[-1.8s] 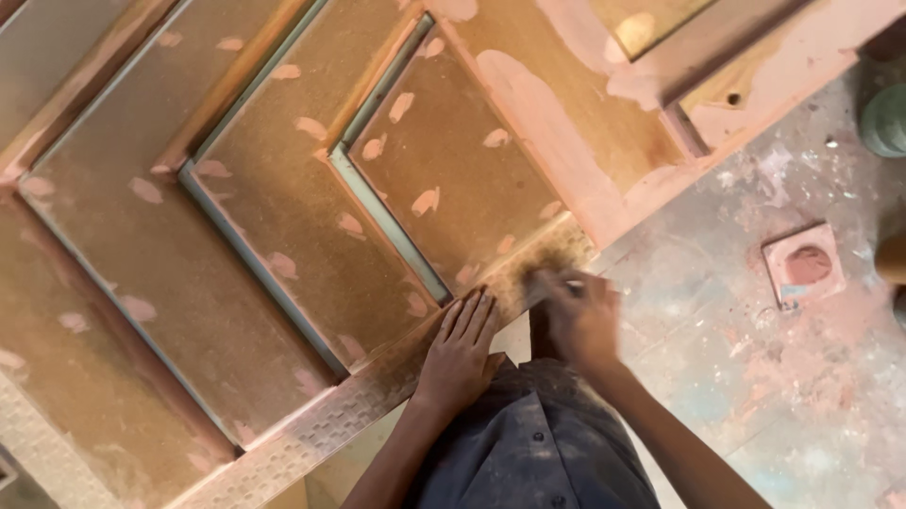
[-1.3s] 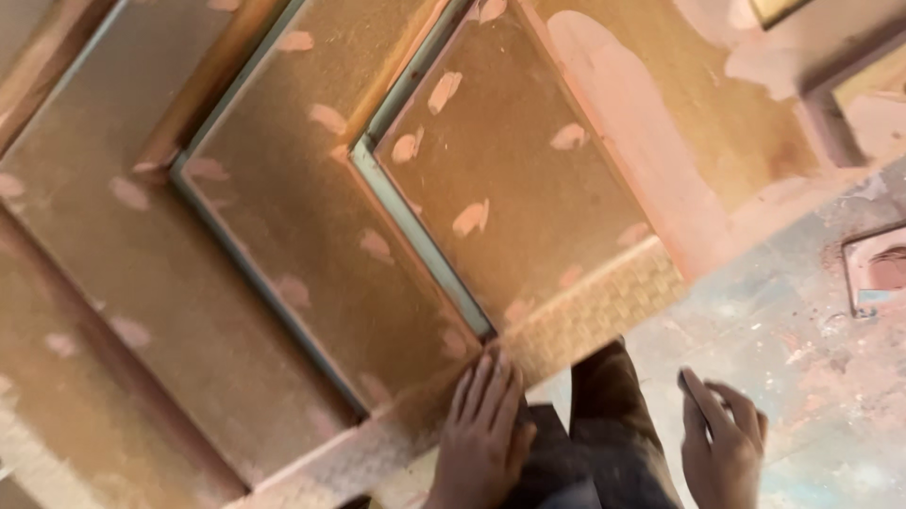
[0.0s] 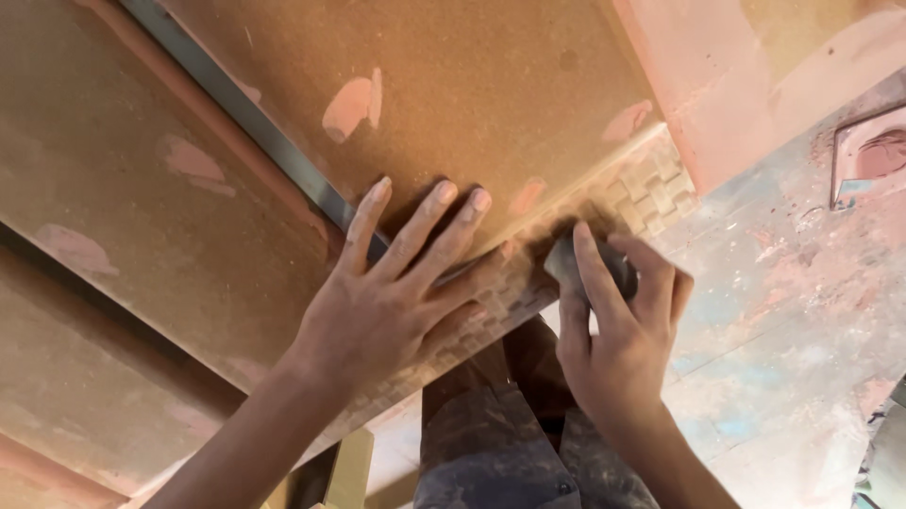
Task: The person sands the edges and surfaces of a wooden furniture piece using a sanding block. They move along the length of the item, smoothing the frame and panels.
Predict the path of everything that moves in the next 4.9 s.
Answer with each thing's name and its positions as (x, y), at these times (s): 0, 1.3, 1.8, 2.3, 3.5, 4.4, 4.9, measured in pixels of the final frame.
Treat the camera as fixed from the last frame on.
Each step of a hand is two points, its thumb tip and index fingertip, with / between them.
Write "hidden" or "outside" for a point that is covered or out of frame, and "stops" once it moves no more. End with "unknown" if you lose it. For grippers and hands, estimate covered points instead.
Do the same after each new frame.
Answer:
dark gray sanding block: (590, 269) (625, 223) (537, 264) (513, 284) (542, 271) (521, 293) (508, 292)
left hand: (474, 326)/(503, 262) (487, 317)/(507, 251) (466, 296)/(476, 222) (470, 302)/(472, 218) (467, 304)/(470, 221) (473, 303)/(473, 218) (482, 314)/(469, 222)
right hand: (569, 280)/(578, 234) (587, 236)/(598, 183) (519, 288)/(530, 233) (493, 309)/(498, 259) (508, 298)/(525, 245) (496, 319)/(495, 267) (474, 322)/(490, 261)

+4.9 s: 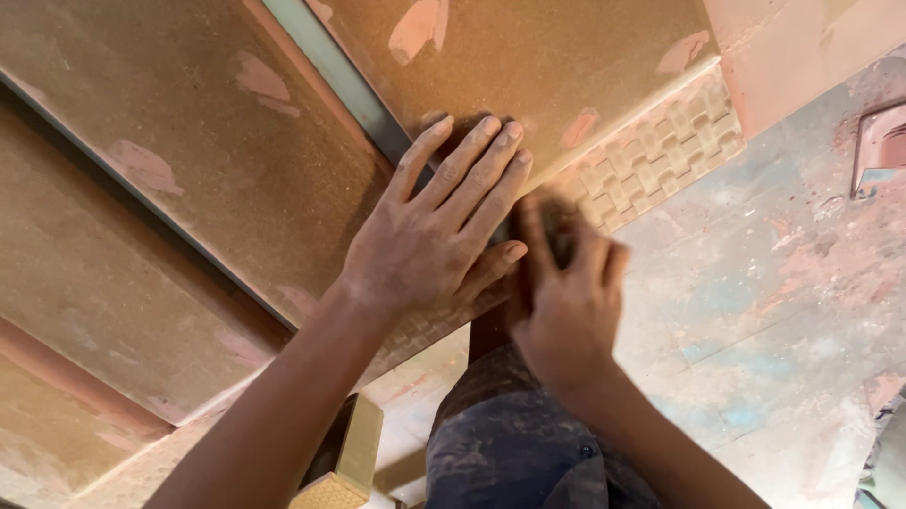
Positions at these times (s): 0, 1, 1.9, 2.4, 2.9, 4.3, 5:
dark gray sanding block: (546, 235) (542, 265) (544, 252) (530, 258) (534, 246) (439, 304) (451, 299)
left hand: (529, 243)/(519, 156) (526, 236)/(512, 145) (520, 229)/(495, 133) (501, 208)/(482, 125) (502, 207)/(476, 121) (401, 205)/(417, 157) (426, 204)/(426, 166)
right hand: (512, 265)/(530, 204) (521, 298)/(523, 240) (523, 277)/(518, 222) (500, 279)/(499, 226) (492, 276)/(506, 215) (425, 313)/(408, 275) (440, 303)/(429, 260)

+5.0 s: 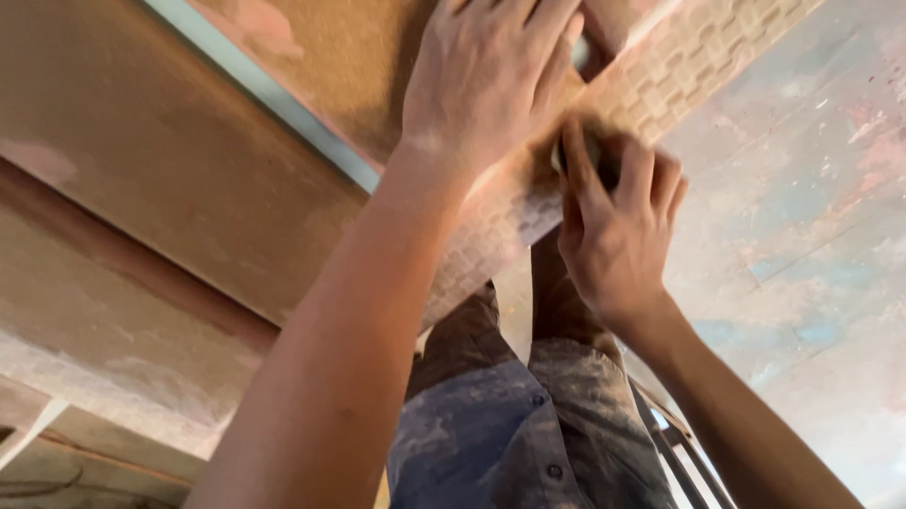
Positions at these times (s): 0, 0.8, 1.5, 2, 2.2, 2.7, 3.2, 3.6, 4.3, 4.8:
dark gray sanding block: (590, 163) (586, 167) (569, 197) (539, 207) (551, 205) (551, 200) (548, 209) (523, 216) (499, 238) (449, 288)
left hand: (569, 39)/outside (572, 41)/outside (572, 40)/outside (568, 48)/outside (570, 48)/outside (583, 33)/outside (443, 189)/(426, 104) (382, 220)/(347, 137) (389, 228)/(353, 140) (376, 220)/(348, 140)
right hand: (573, 175)/(565, 120) (581, 171)/(544, 127) (551, 196)/(538, 163) (539, 208)/(516, 172) (543, 209)/(524, 170) (545, 219)/(529, 169) (536, 247)/(527, 190) (527, 247)/(502, 198) (508, 261)/(481, 206) (458, 317)/(421, 279)

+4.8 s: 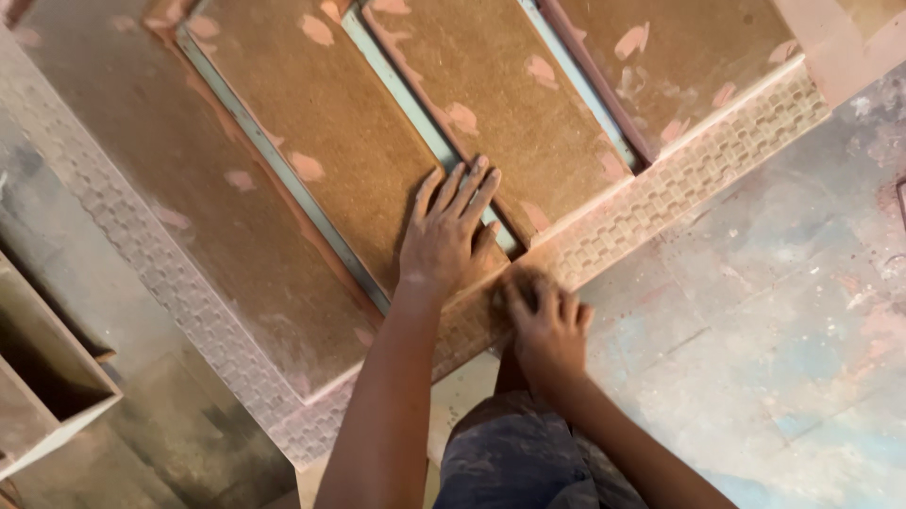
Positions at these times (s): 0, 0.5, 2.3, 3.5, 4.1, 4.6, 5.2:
dark gray sanding block: (522, 294) (526, 290) hidden (835, 110) (851, 104) (826, 104) (822, 120)
left hand: (495, 222)/(494, 168) (495, 222)/(494, 168) (489, 158)/(493, 126) (745, 166)/(726, 121) (742, 168)/(720, 125) stops
right hand: (524, 322)/(505, 282) (538, 315)/(511, 271) (694, 164)/(686, 111) (836, 154)/(815, 88) (853, 141)/(829, 77) (835, 151)/(814, 90) (831, 164)/(805, 97)

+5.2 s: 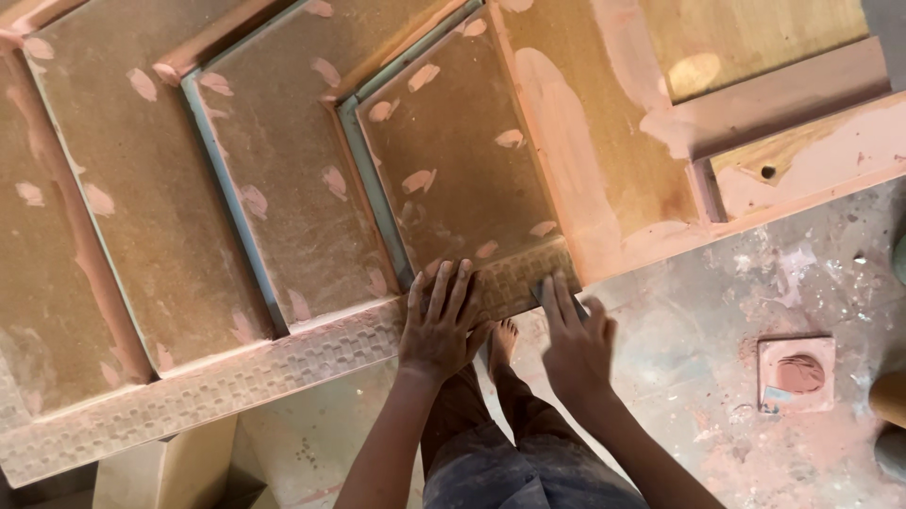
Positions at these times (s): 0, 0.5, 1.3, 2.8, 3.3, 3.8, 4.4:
dark gray sanding block: (561, 298) (553, 292) (574, 343) (539, 306) (531, 279) (520, 301) (544, 326)
right hand: (562, 338)/(550, 275) (558, 333)/(539, 274) (591, 379)/(569, 329) (537, 341)/(521, 285) (533, 332)/(521, 275) (517, 335)/(503, 278) (544, 323)/(537, 314)

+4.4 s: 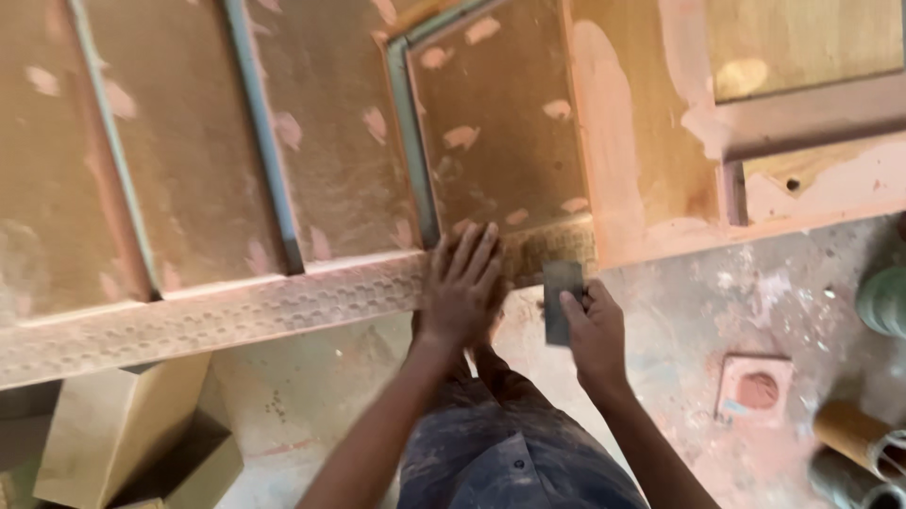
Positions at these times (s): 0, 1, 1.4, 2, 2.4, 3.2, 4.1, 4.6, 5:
dark gray sanding block: (562, 301) (505, 272) (495, 259) (515, 295) (509, 300) (495, 312) hidden hidden hidden
left hand: (518, 287)/(503, 248) (487, 294)/(528, 267) (489, 298)/(529, 264) (500, 323)/(523, 281) (484, 317)/(501, 264) (509, 313)/(494, 265) (526, 307)/(503, 261) (551, 295)/(516, 263) (517, 318)/(495, 270)
right hand: (563, 298)/(556, 289) (622, 242)/(621, 240) (612, 237)/(617, 232) (585, 230)/(622, 205) (618, 208)/(631, 198) (606, 197)/(631, 191) stops

